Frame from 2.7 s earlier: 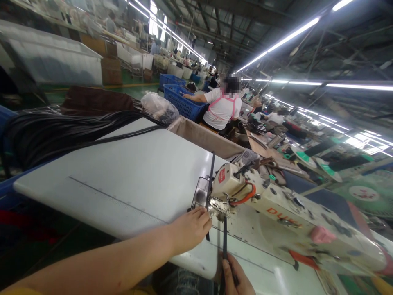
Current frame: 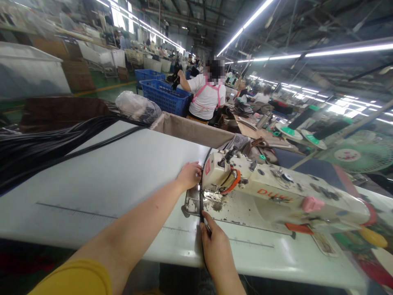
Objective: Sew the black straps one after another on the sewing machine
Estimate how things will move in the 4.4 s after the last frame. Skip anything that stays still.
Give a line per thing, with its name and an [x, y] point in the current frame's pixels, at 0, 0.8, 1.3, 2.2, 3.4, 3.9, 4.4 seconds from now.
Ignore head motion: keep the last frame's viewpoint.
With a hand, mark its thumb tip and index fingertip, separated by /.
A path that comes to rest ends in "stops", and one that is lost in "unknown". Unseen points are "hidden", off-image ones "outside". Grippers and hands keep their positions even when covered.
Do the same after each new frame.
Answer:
black strap: [205, 160] [193, 156] [167, 160] [160, 170] [54, 163] [69, 156] [85, 148]
black strap: [202, 215] [203, 211] [201, 199] [201, 190] hidden hidden [202, 189]
left hand: [198, 178]/[202, 179] [196, 167]/[193, 171] [174, 183]/[171, 183] [145, 200]/[145, 201] outside unknown
right hand: [203, 223]/[201, 211] [207, 221]/[208, 212] [186, 202]/[179, 209] [202, 219]/[202, 202] unknown

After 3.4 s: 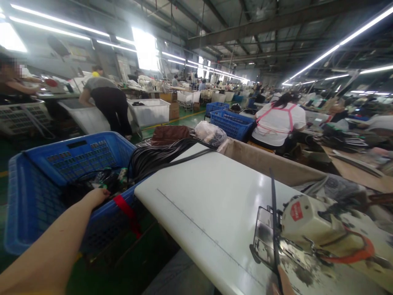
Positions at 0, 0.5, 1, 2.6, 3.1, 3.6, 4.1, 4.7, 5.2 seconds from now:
black strap: [161, 167] [169, 165] [179, 162] hidden hidden hidden hidden hidden hidden
black strap: hidden hidden [276, 239] [277, 245] [276, 224] [278, 219] [278, 207] [282, 198] [282, 194]

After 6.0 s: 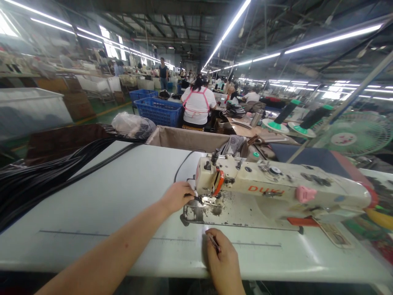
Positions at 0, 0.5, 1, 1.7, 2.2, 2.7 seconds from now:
black strap: [179, 168] [173, 175] [177, 189] [170, 205] [167, 211] [151, 205]
small metal thread snips: [214, 242] [213, 242] [215, 242] [240, 262] outside outside
left hand: [193, 196]/[195, 196] [190, 202]/[194, 201] [199, 217]/[200, 212] [200, 248]/[202, 222] [201, 246]/[202, 221] [201, 238]/[200, 220]
right hand: [210, 237]/[204, 236] [211, 238]/[204, 236] [212, 237]/[204, 236] [227, 249]/[219, 252] outside outside

